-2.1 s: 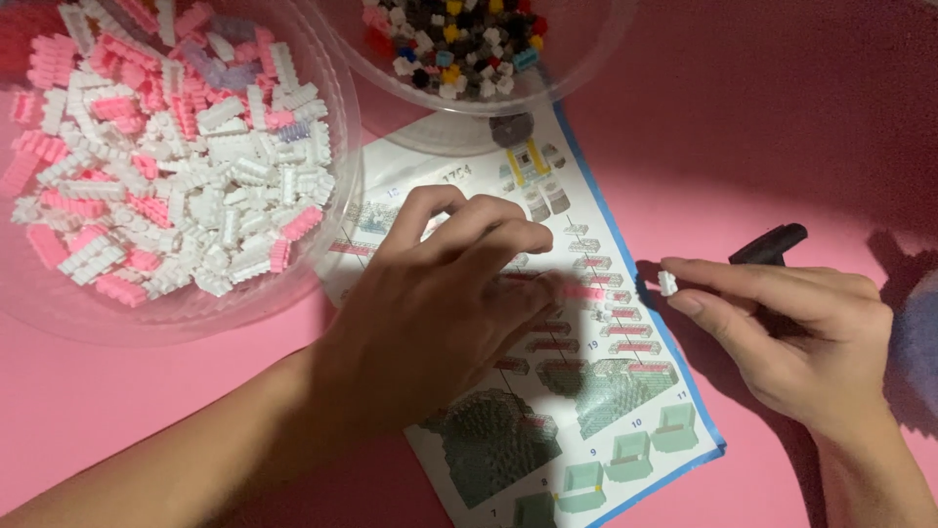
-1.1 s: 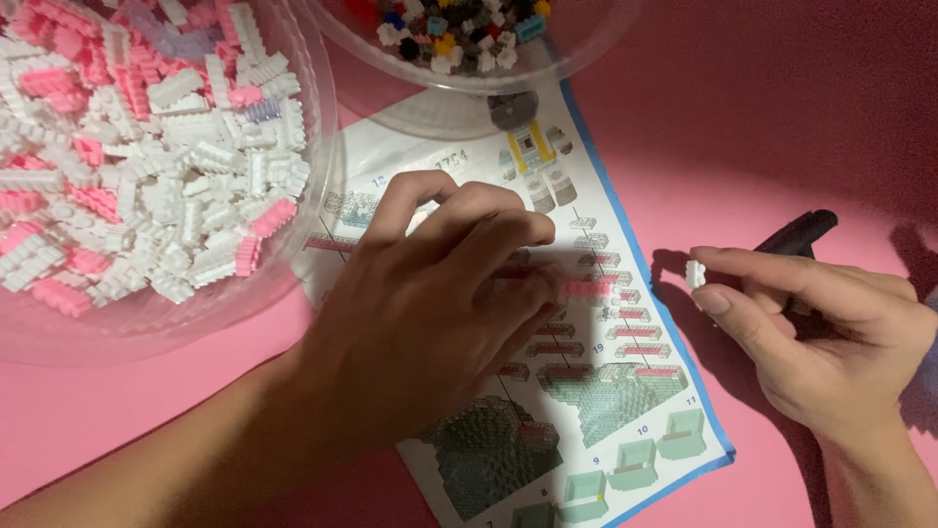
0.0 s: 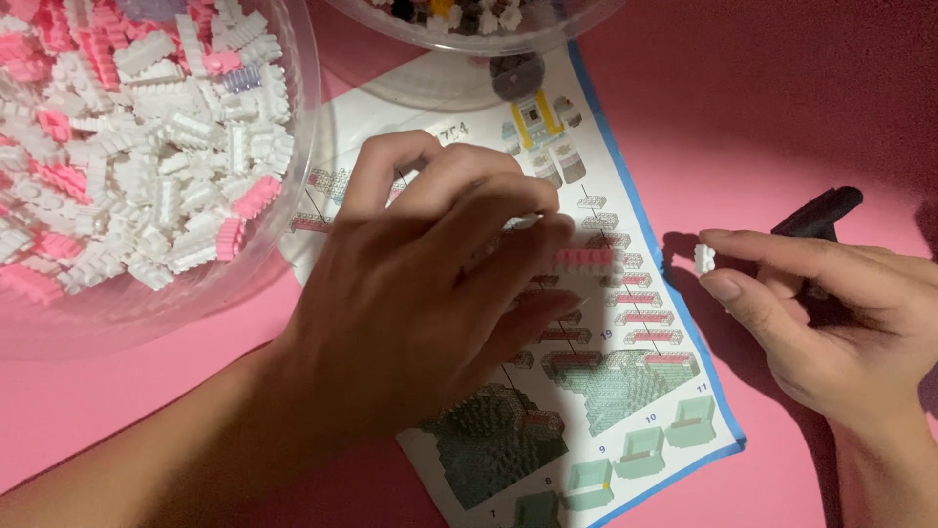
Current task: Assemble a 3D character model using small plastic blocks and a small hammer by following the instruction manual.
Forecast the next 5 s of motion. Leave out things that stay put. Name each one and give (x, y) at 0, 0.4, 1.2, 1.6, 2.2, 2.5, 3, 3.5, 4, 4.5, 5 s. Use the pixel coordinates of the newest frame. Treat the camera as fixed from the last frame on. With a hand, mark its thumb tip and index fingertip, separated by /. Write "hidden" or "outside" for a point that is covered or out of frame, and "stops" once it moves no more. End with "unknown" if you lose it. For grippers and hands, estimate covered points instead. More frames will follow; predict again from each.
small black hammer: (825, 238) (825, 238) (825, 238) (825, 238) (825, 238) (825, 238) (825, 238) (825, 238) (825, 238) (825, 291) (883, 331)
pink and white block strip: (579, 261) (575, 267) (593, 312) (590, 301) (589, 301) (586, 300) (584, 300) (586, 298) (578, 309) (564, 317) (571, 315)
small white block piece: (705, 260) (697, 260) (707, 261) (704, 297) (640, 306) (637, 304) (635, 306) (630, 303) hidden hidden hidden
left hand: (583, 275)/(553, 234) (556, 263)/(503, 289) (576, 301)/(519, 326) (560, 301)/(534, 305) (558, 302)/(535, 303) (557, 300)/(533, 301) (555, 292)/(536, 291) (557, 295)/(534, 301) (556, 320)/(540, 308) (552, 322)/(530, 323) (542, 331)/(508, 326)
right hand: (709, 258)/(723, 231) (705, 257)/(718, 236) (712, 265)/(728, 235) (702, 297)/(715, 260) (633, 329)/(651, 292) (631, 328)/(644, 286) (633, 328)/(642, 287) (633, 329)/(643, 296) (790, 378)/(795, 317) (840, 369)/(883, 367) (888, 412)/(878, 466)

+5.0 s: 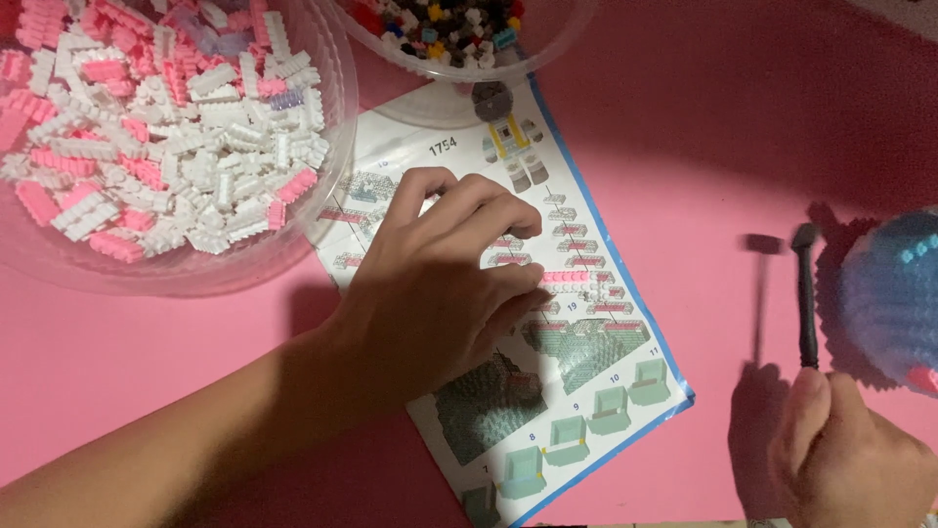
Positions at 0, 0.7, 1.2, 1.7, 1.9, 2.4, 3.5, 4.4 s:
small black hammer: (806, 301) (742, 369) (678, 364) (788, 316) (785, 302) (786, 289) stops
pink and white block strip: (564, 280) (568, 279) (566, 284) (565, 281) (565, 281) (573, 257) (552, 285) (563, 307)
small white block piece: hidden hidden hidden hidden hidden hidden (602, 289) (587, 301)
left hand: (542, 296)/(514, 293) (546, 292)/(524, 295) (555, 300)/(528, 296) (573, 304)/(543, 258) (545, 302)/(560, 236) (596, 405)/(642, 317) (559, 293)/(522, 298) (558, 290)/(515, 310)
right hand: (824, 375)/(822, 423) (694, 423)/(704, 400) (717, 444)/(730, 506) (847, 391)/(799, 424) (827, 366)/(830, 420) (786, 425)/(758, 361) (602, 314)/(614, 266) (594, 318)/(584, 280)

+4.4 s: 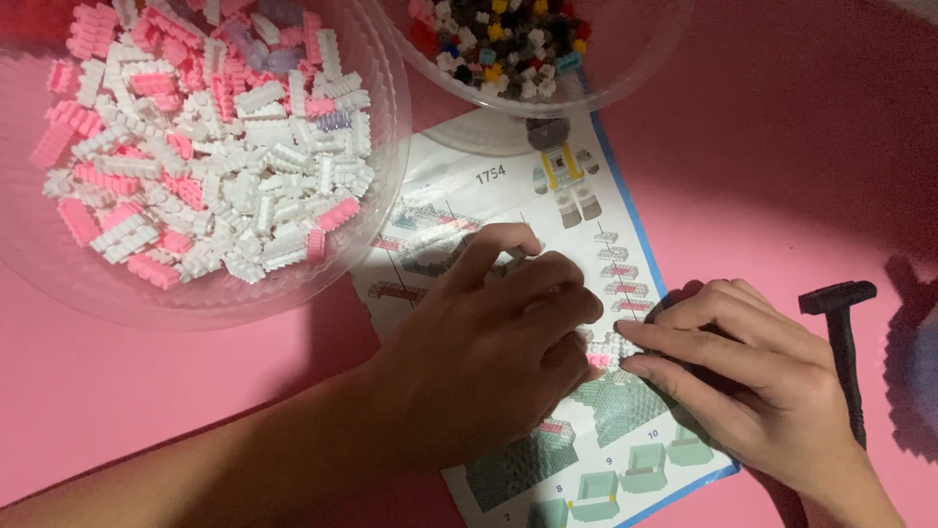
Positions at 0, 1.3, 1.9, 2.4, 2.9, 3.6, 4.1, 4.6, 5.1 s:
small black hammer: (844, 359) (844, 359) (844, 359) (842, 371) (768, 426) (798, 474) (761, 444) (771, 338) (821, 367)
pink and white block strip: (596, 355) (593, 347) (587, 350) (592, 361) (592, 363) (593, 369) (592, 358) (589, 355) (613, 454)
left hand: (593, 335)/(545, 354) (588, 322)/(540, 351) (583, 364)/(559, 346) (574, 364)/(540, 365) (576, 367)/(545, 366) (587, 374)/(553, 366) (578, 370)/(559, 359) (600, 348)/(559, 346) (611, 486)/(553, 367)
right hand: (629, 366)/(621, 325) (616, 356)/(617, 329) (802, 412)/(844, 392) (836, 427)/(880, 415) (826, 502)/(798, 472) outside/(769, 496) (814, 517)/(793, 471) (782, 389)/(787, 372) (759, 422)/(759, 421)

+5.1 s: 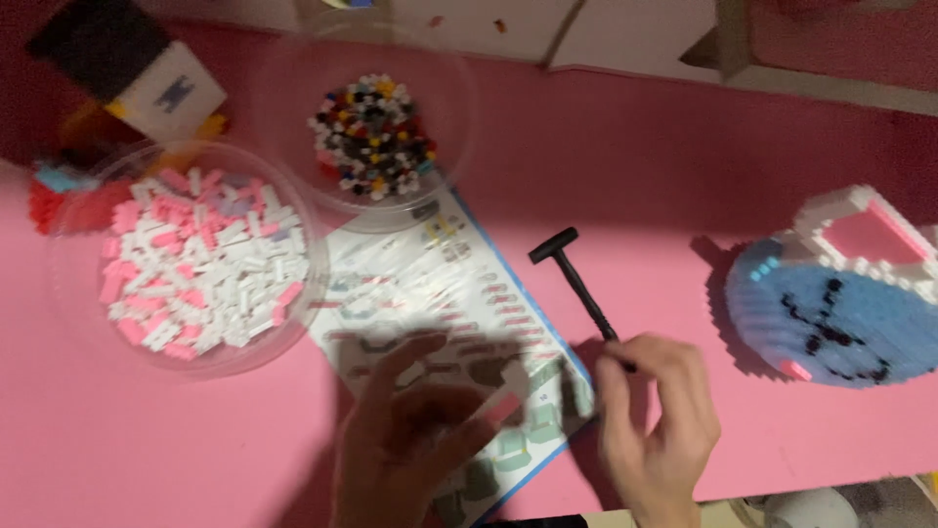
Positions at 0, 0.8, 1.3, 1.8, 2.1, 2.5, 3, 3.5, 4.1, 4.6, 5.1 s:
small black hammer: (583, 293) (600, 255) stops
blue block character head with pink and white ears: (838, 301) (872, 300) (873, 299) (620, 317) (560, 312) (538, 317) (516, 325) (473, 296) stops
pink and white block strip: (503, 400) (702, 302) (841, 337) (604, 456) (547, 455) (486, 461) (407, 466) (589, 497) hidden hidden (659, 481)
left hand: (500, 422)/(449, 345) (734, 268)/(730, 296) (852, 349)/(828, 327) (617, 487)/(614, 454) (562, 489)/(562, 473) (503, 472)/(503, 455) (474, 467)/(477, 454) (619, 490)/(625, 479) unknown
right hand: (613, 355)/(611, 353) (858, 378)/(909, 307) (818, 355)/(893, 309) (662, 386)/(649, 300) (619, 363)/(598, 292) (566, 413)/(609, 305) (557, 441)/(643, 277) (634, 496)/(647, 503) (661, 373)/(669, 343) (669, 359)/(688, 333) (713, 517)/(732, 435)

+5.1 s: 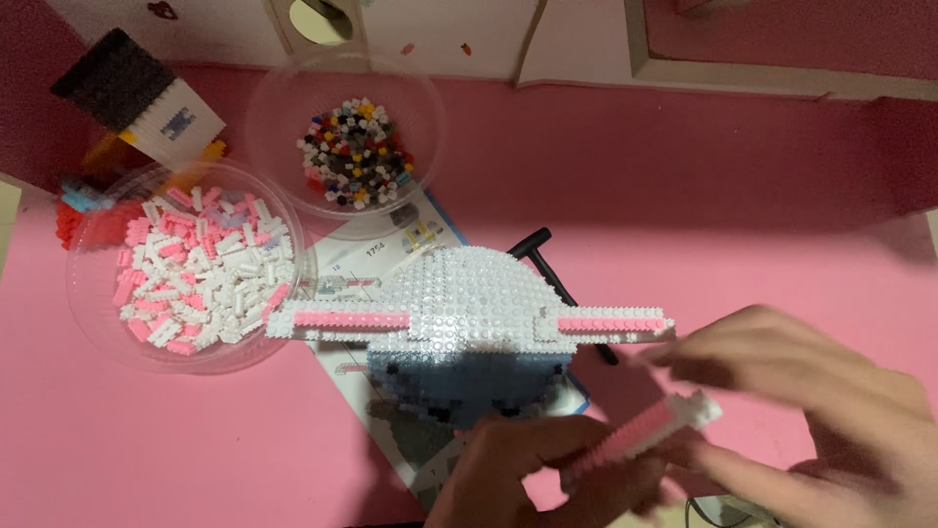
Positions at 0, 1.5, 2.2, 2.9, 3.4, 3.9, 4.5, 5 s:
pink and white block strip: (638, 436) (542, 490) (527, 473) (512, 456) hidden hidden (511, 420) (531, 447)
small white block piece: hidden (556, 480) (607, 426) (671, 237) stops
small white block piece: hidden hidden hidden hidden hidden hidden (617, 384) (596, 384)
left hand: (643, 454)/(628, 464) (544, 493)/(535, 501) (520, 469)/(523, 500) (517, 452)/(504, 433) unknown
right hand: (683, 461)/(696, 388) (560, 496)/(554, 499) (624, 443)/(634, 480) (554, 467)/(543, 502) (536, 516)/outside (562, 496)/(554, 525) (642, 387)/(635, 410) (640, 415)/(649, 403)

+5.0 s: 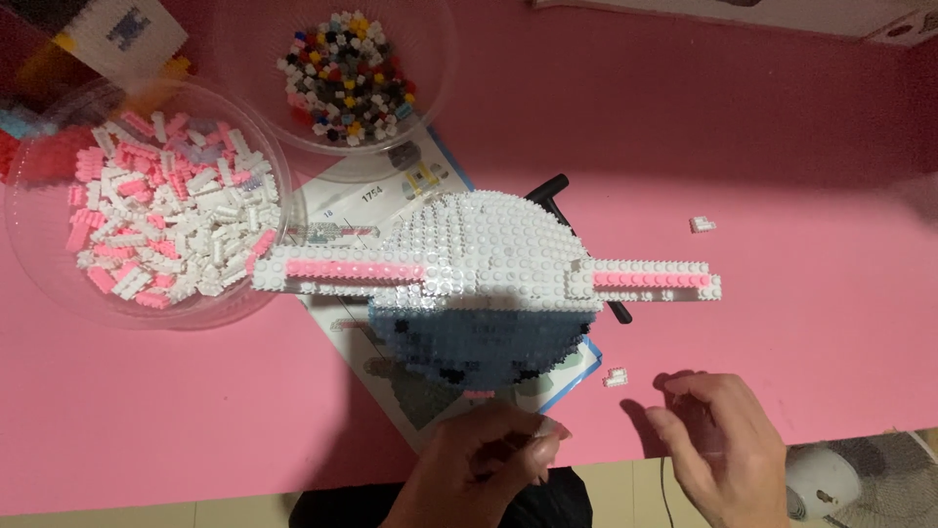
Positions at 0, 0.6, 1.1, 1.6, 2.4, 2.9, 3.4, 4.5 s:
blue block character head with pink and white ears: (484, 290) (484, 290) (484, 290) (484, 290) (484, 290) (498, 310) (507, 314) (798, 242)
pink and white block strip: (544, 444) (558, 452) (543, 432) (560, 430) (542, 440) (507, 516) hidden (475, 426)
small white block piece: (702, 224) (702, 224) (681, 357) (619, 424) (578, 445) hidden hidden hidden
left hand: (549, 443)/(561, 440) (570, 456)/(563, 497) (557, 439)/(559, 459) (569, 430)/(561, 469) (568, 443)/(589, 436) (508, 519)/outside (519, 511)/(510, 509) (484, 426)/(478, 431)
right hand: (654, 407)/(664, 394) (709, 250)/(725, 216) (693, 359)/(685, 329) (622, 431)/(627, 413) (565, 481)/(579, 430) (534, 432)/(602, 234) (519, 412)/(564, 210) (792, 332)/(855, 266)

